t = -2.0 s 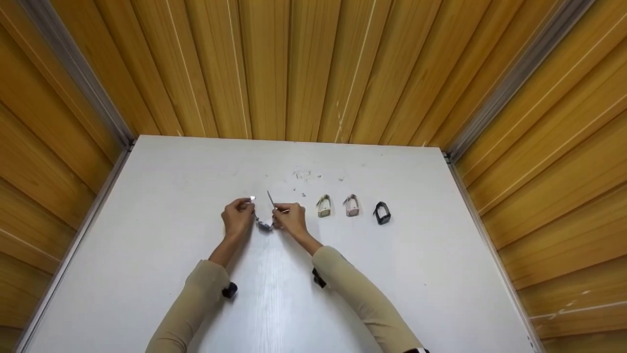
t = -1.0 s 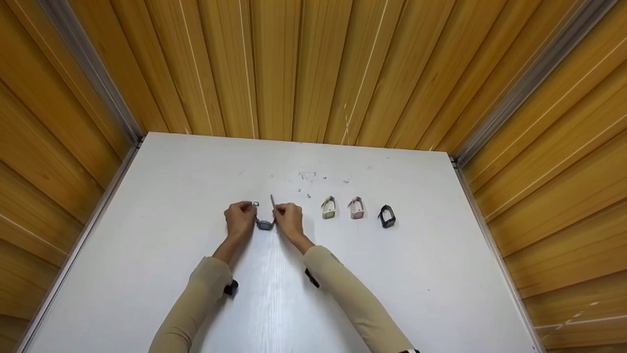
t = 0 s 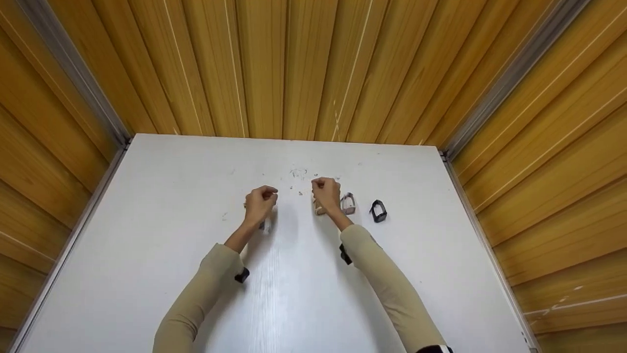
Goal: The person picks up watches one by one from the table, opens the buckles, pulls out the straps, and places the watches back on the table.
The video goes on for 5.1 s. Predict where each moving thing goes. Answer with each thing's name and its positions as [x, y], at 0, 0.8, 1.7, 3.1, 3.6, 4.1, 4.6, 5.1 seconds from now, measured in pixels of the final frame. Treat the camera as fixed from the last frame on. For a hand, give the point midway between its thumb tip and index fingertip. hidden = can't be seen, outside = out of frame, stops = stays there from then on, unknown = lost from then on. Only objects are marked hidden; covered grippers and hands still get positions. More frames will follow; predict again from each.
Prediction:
left hand: [282, 196] [313, 213] [312, 214] [312, 215] [313, 209] stops
right hand: [317, 185] [336, 201] [325, 210] [322, 210] [320, 203] [321, 207] stops

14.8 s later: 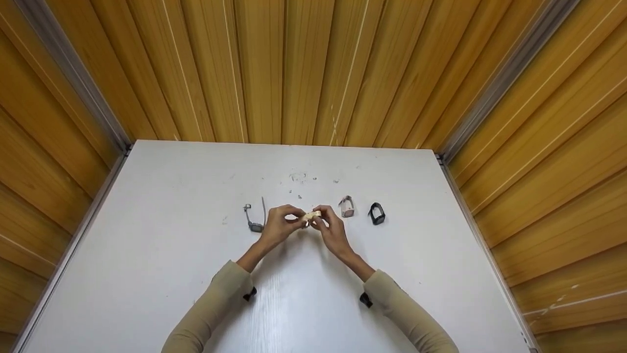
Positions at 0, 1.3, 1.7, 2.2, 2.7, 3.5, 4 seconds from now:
right hand: [318, 217] [320, 215] [317, 217] [320, 216] [324, 213] [334, 204] [323, 213]

